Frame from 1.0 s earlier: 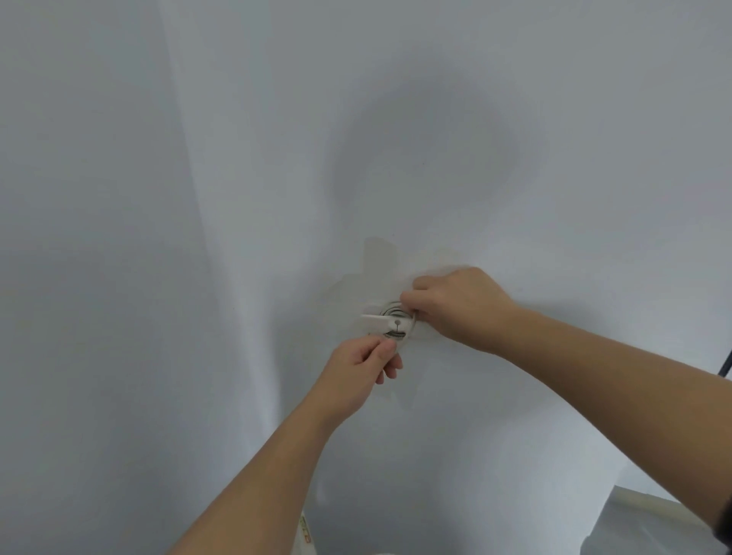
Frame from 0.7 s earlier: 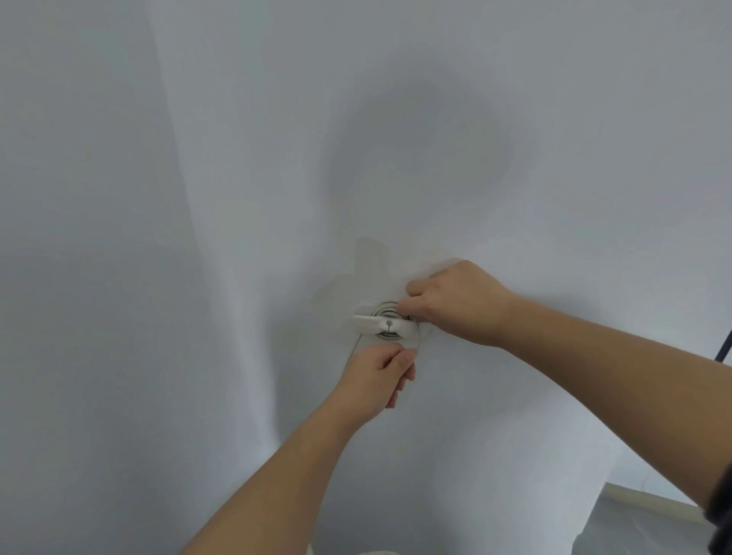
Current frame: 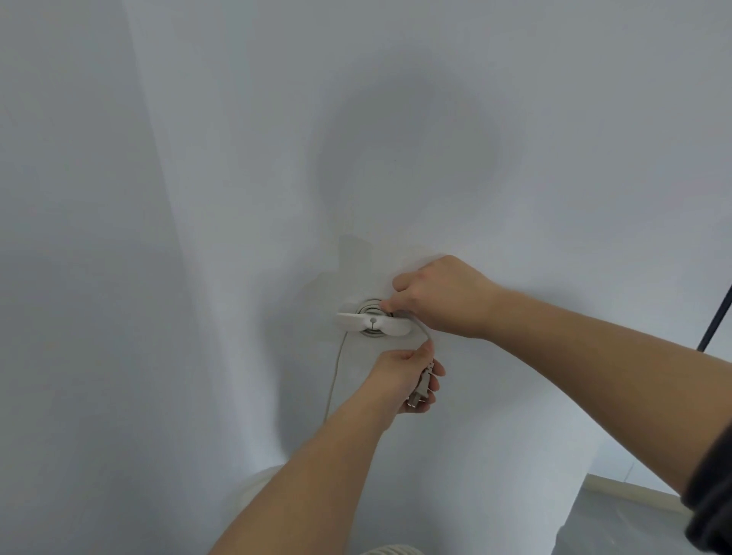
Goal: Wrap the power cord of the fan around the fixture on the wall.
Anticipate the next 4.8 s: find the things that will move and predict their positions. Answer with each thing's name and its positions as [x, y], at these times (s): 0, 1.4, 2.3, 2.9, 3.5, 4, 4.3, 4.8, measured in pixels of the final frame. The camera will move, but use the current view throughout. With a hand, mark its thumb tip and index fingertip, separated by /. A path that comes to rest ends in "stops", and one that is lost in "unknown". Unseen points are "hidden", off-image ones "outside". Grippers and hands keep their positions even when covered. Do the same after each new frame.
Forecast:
white fan power cord with plug: [373, 308] [372, 311] [364, 336] [368, 335] [367, 311] stops
left hand: [432, 338]/[443, 375] [395, 359]/[379, 372] [343, 332]/[326, 328] [329, 315]/[317, 308] [333, 313]/[330, 298] [346, 316]/[349, 300] [333, 302]/[337, 300] [334, 308]/[343, 299]
right hand: [397, 301]/[388, 312] [410, 314]/[411, 316] [374, 323]/[361, 314] [377, 318]/[352, 322] [375, 322]/[363, 303] [377, 317]/[389, 305] stops

